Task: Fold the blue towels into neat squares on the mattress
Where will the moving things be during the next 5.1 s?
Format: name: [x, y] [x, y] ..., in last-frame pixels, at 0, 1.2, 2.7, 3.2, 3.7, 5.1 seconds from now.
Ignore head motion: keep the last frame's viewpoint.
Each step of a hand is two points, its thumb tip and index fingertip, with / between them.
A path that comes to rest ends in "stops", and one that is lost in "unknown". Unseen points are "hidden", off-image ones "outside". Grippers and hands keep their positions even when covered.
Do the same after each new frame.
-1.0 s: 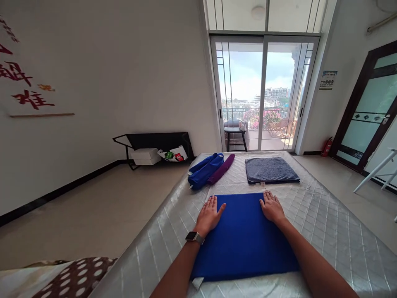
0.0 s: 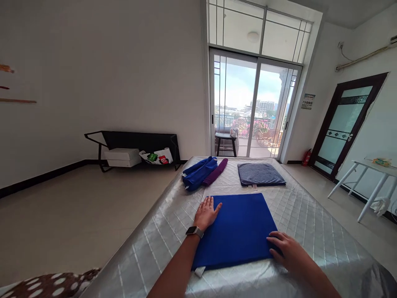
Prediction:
royal blue folded towel: [238, 228] [230, 233] [226, 255] [228, 253] [228, 253] [233, 250]
gray-blue folded towel: [260, 174] [260, 174] [260, 174] [260, 174] [260, 174] [268, 192]
left hand: [220, 203]/[211, 197] [213, 208]/[207, 200] unknown
right hand: [270, 245]/[263, 237] [277, 252]/[273, 258] [296, 290]/[293, 296] [287, 204]/[282, 206] [277, 186]/[275, 181] outside/[287, 289]

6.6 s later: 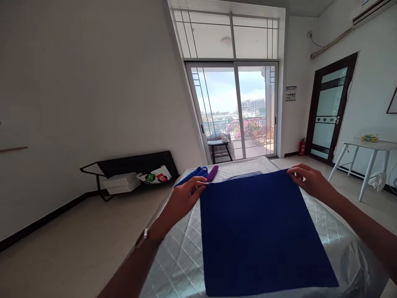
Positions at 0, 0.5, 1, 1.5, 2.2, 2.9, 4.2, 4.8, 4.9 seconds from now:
royal blue folded towel: [257, 232] [244, 162] [247, 187] [247, 189] [248, 189] [246, 190] [228, 176] [233, 221] [233, 223]
gray-blue folded towel: [244, 175] [244, 175] [244, 175] [244, 175] [255, 189] [258, 188] [224, 206] outside outside
left hand: [205, 182]/[204, 179] [219, 162]/[219, 160] [225, 203]/[229, 201] [224, 206]/[227, 206] [231, 199]/[226, 200] [227, 204]/[224, 201] [187, 176]/[184, 177] [204, 251]/[200, 251] [203, 253]/[200, 253]
right hand: [290, 173]/[284, 173] [271, 156]/[267, 156] [276, 189]/[271, 189] [275, 194]/[272, 194] [273, 193]/[274, 189] [273, 192]/[272, 189] [261, 167]/[259, 164] [268, 229]/[268, 230] [269, 231]/[269, 232]

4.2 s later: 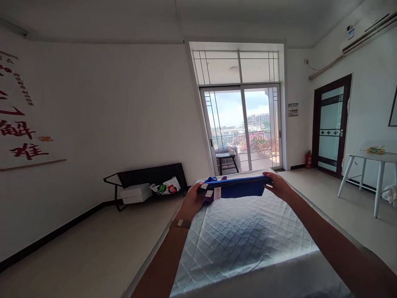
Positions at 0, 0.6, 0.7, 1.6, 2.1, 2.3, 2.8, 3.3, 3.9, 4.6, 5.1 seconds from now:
royal blue folded towel: [238, 182] [241, 224] [241, 226] [242, 231] stops
gray-blue folded towel: [239, 191] [235, 237] [235, 240] [242, 235] hidden hidden hidden hidden hidden hidden hidden
left hand: [205, 182]/[202, 183] [216, 250]/[212, 251] [215, 252]/[212, 254] [211, 257]/[214, 251] [267, 236]/[265, 226] [245, 243]/[237, 230] [226, 253]/[215, 242] [226, 240]/[215, 231] [246, 219]/[239, 214] [220, 226]/[212, 222] [220, 223]/[213, 218]
right hand: [265, 175]/[263, 172] [273, 232]/[273, 233] [274, 234]/[274, 236] [273, 225]/[270, 222] [268, 239]/[264, 226] [266, 238]/[264, 226] [265, 234]/[265, 224] [258, 217]/[258, 209] [259, 217]/[259, 209] [254, 205]/[254, 200] [254, 207]/[254, 202]

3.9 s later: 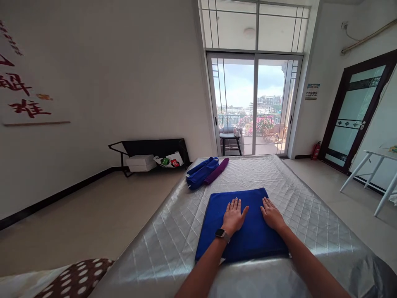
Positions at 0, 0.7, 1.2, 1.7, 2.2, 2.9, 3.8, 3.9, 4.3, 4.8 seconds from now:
left hand: [245, 207]/[239, 199] [218, 209]/[210, 203] [218, 206]/[212, 199] [255, 201]/[253, 195] [220, 197]/[218, 194] [220, 196]/[218, 192] [262, 199]/[261, 193] [259, 200]/[256, 193] [219, 201]/[215, 195] [221, 200]/[214, 195]
right hand: [260, 206]/[261, 197] [255, 193]/[256, 188] stops

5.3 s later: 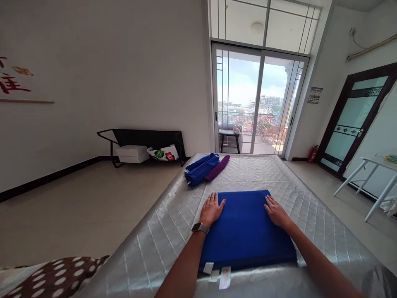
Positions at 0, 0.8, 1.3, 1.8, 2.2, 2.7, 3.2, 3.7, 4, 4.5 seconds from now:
left hand: [224, 200]/[216, 193] [250, 200]/[244, 192] [238, 210]/[232, 201] [226, 210]/[216, 203] [225, 210]/[216, 202] [230, 211]/[221, 202] [263, 225]/[254, 212] [223, 242]/[213, 225] [223, 242]/[215, 225] [220, 241]/[220, 225]
right hand: [264, 204]/[263, 196] [263, 206]/[263, 197] [263, 205]/[263, 197] [264, 205]/[265, 197] [269, 219]/[269, 208] [269, 222]/[267, 211] [269, 223]/[267, 212] [271, 225]/[270, 213] [273, 234]/[271, 219] [269, 233]/[271, 219]

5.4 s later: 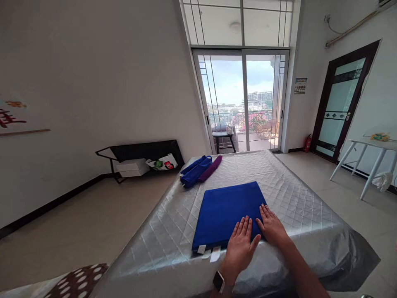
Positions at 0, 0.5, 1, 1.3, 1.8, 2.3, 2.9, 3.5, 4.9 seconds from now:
left hand: [257, 235]/[252, 219] [215, 256]/[210, 238] [209, 259]/[203, 242] [206, 255]/[204, 237] [257, 199]/[255, 193] [214, 205]/[208, 199] [213, 206]/[206, 201] [245, 196]/[241, 190] [211, 192]/[211, 191]
right hand: [256, 219]/[257, 206] [257, 218]/[259, 206] [254, 205]/[256, 196] [251, 198]/[253, 191] [253, 201]/[252, 192] [252, 199]/[254, 191] [249, 187]/[251, 182] stops

